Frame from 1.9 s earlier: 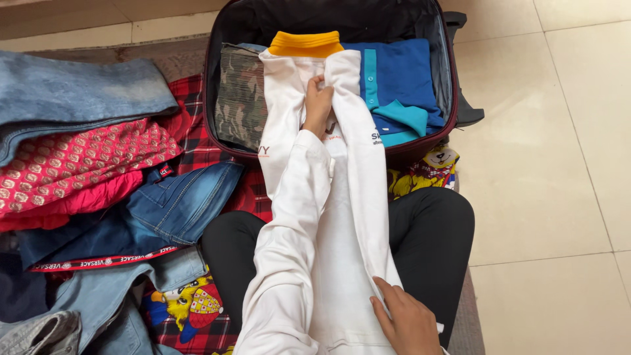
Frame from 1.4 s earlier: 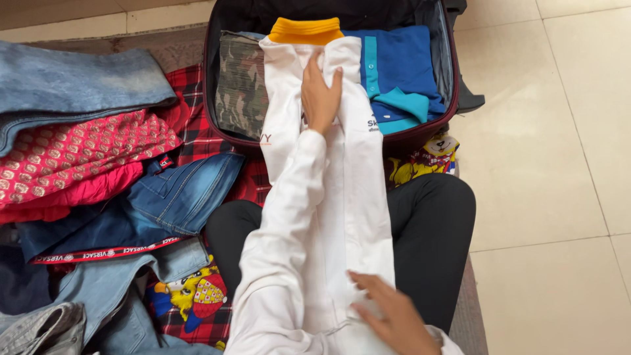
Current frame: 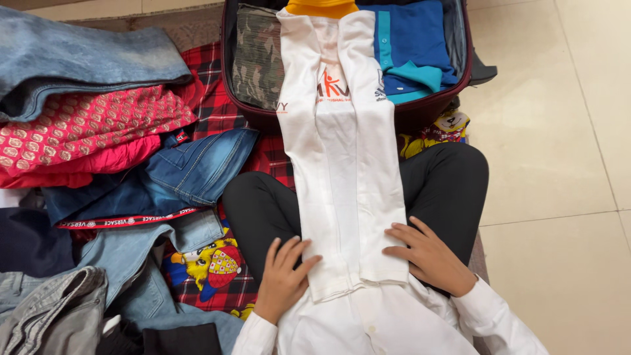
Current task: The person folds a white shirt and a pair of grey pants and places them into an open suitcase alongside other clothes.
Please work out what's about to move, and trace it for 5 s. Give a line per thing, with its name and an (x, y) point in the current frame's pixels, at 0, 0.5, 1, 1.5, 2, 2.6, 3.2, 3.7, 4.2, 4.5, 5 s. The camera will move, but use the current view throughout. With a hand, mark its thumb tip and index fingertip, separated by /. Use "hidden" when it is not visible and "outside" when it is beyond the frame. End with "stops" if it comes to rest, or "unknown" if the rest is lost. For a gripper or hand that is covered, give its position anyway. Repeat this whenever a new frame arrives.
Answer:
white polo shirt with yellow collar: (340, 153) (343, 155) (344, 144) (348, 129) (346, 118) (344, 108) (354, 140) (347, 133) (348, 126) (344, 82) (343, 81)
left hand: (307, 274)/(315, 257) (327, 296)/(347, 277) (308, 231)/(322, 228) (296, 152)/(312, 146) (299, 126)/(309, 121) (302, 126)/(300, 131) (298, 163)/(315, 164) (279, 188)/(296, 169) (297, 170)/(314, 156) (286, 90)/(297, 104) (293, 75)/(285, 68)
right hand: (407, 262)/(387, 250) (408, 257)/(390, 247) (399, 209)/(394, 204) (408, 142)/(397, 132) (396, 124)/(389, 118) (389, 123)/(396, 130) (400, 143)/(380, 150) (417, 167)/(402, 148) (421, 149)/(399, 137) (400, 87)/(388, 99) (396, 78)/(400, 69)

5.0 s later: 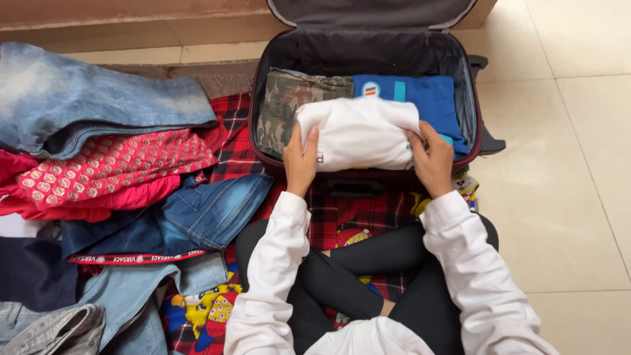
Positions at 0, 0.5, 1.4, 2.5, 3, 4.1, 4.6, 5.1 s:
white polo shirt with yellow collar: (359, 134) (356, 136) (356, 123) (352, 116) (348, 116) (352, 121) (362, 117) (407, 109)
left hand: (315, 129)/(307, 121) (329, 189)/(316, 144) (319, 161)/(316, 137) (328, 115)/(303, 97) (324, 126)/(320, 125) (328, 123)/(303, 126) (336, 117)/(327, 107) (364, 122)/(347, 103)
right hand: (409, 136)/(413, 128) (393, 188)/(402, 145) (410, 161)/(416, 142) (400, 114)/(412, 111) (375, 141)/(382, 137) (388, 132)/(407, 134) (402, 122)/(410, 112) (450, 128)/(454, 106)

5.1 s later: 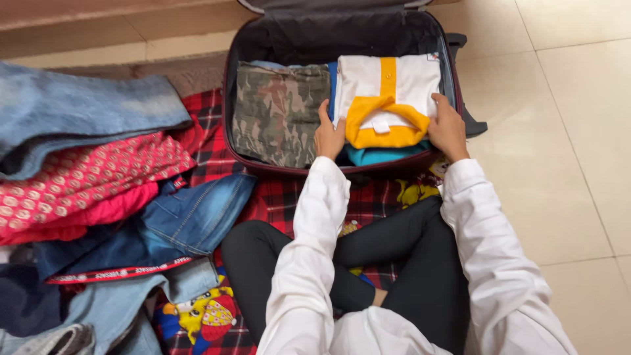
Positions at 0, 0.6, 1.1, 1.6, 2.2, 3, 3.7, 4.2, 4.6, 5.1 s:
white polo shirt with yellow collar: (386, 101) (384, 104) (378, 107) (375, 109) (382, 106) (377, 103) (383, 106) stops
grey pants with elastic waistband: (54, 342) (54, 342) (54, 342) (54, 342) (54, 342) (54, 342) (54, 342) (54, 342) outside (55, 341)
left hand: (343, 116)/(324, 98) (393, 117)/(385, 70) (382, 128)/(363, 84) (380, 129)/(362, 90) (386, 151)/(365, 109) (368, 146)/(355, 124) (359, 197)/(354, 173) (73, 314)/(2, 334) outside (106, 282)/(79, 301)
right hand: (433, 115)/(435, 92) (379, 100)/(394, 70) (369, 114)/(383, 84) (369, 117)/(381, 89) (378, 105)/(383, 77) (362, 135)/(369, 115) (374, 162)/(377, 164) (376, 156)/(375, 161) (379, 157)/(379, 159) (381, 160)/(380, 160)

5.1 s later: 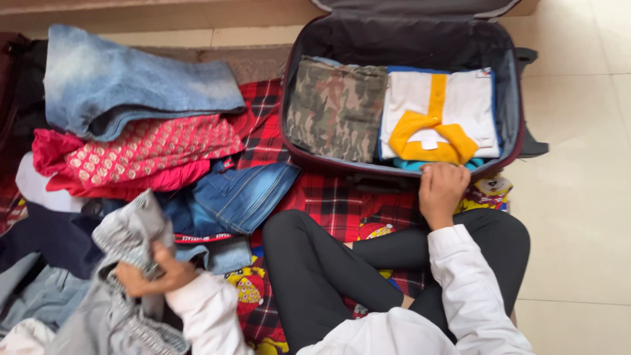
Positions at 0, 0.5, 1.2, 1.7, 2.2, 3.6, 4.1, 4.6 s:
grey pants with elastic waistband: (123, 291) (278, 201) (296, 220) (286, 240) (415, 189) (394, 116) (414, 138) (435, 160)
left hand: (152, 246)/(129, 259) (405, 156)/(377, 148) (342, 273)/(338, 244) (308, 252)/(284, 235) (322, 168)/(294, 166) (333, 185)/(331, 187) (399, 227)/(398, 236) (310, 259)/(326, 251)
right hand: (426, 168)/(425, 168) (421, 167)/(422, 166) (414, 178)/(434, 163) (445, 251)/(407, 241) (626, 171)/outside (405, 171)/(398, 162) (431, 205)/(422, 207) outside

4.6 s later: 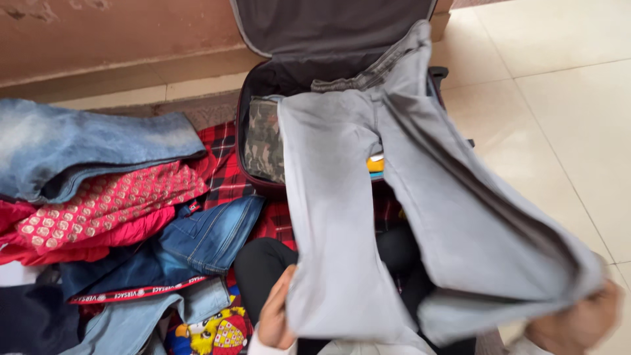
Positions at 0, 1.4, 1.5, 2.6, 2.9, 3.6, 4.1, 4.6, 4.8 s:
grey pants with elastic waistband: (380, 168) (358, 151) (358, 151) (380, 165) (379, 164) (346, 168) (362, 165) (354, 167) (356, 168)
left hand: (286, 281)/(301, 271) (278, 213)/(246, 184) (301, 180)/(274, 157) (296, 200)/(284, 185) (318, 149)/(298, 124) (295, 144)/(294, 142) (318, 142)/(311, 151) (323, 150)/(309, 155) (319, 150)/(309, 153)
right hand: (586, 269)/(559, 245) (474, 169)/(483, 160) (452, 139)/(464, 125) (476, 146)/(485, 140) (477, 120)/(476, 127) (326, 130)/(318, 110) (321, 162)/(314, 137) (461, 188)/(475, 172) (481, 219)/(470, 223)

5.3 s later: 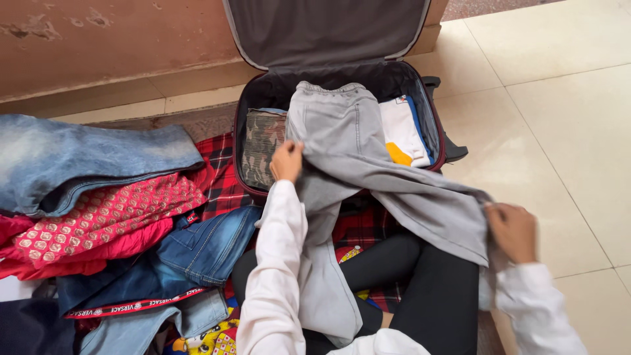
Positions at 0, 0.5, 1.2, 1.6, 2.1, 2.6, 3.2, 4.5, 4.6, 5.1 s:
grey pants with elastic waistband: (355, 176) (348, 189) (332, 197) (328, 204) (339, 193) (336, 192) (338, 193) (362, 129) (364, 149) (361, 169)
left hand: (301, 142)/(295, 143) (285, 158)/(279, 151) (300, 306)/(301, 289) (270, 224)/(266, 214) (290, 156)/(280, 147) (288, 158)/(290, 152) (277, 148)/(285, 149) (295, 42)/(263, 30) (306, 83)/(289, 70) (315, 228)/(300, 208)
right hand: (487, 206)/(492, 213) (388, 301)/(391, 293) (301, 349)/(305, 306) (373, 164)/(374, 151) (362, 143)/(377, 134) (365, 140)/(374, 129) (357, 107)/(376, 113) outside (418, 21)/outside (381, 234)/(391, 211)

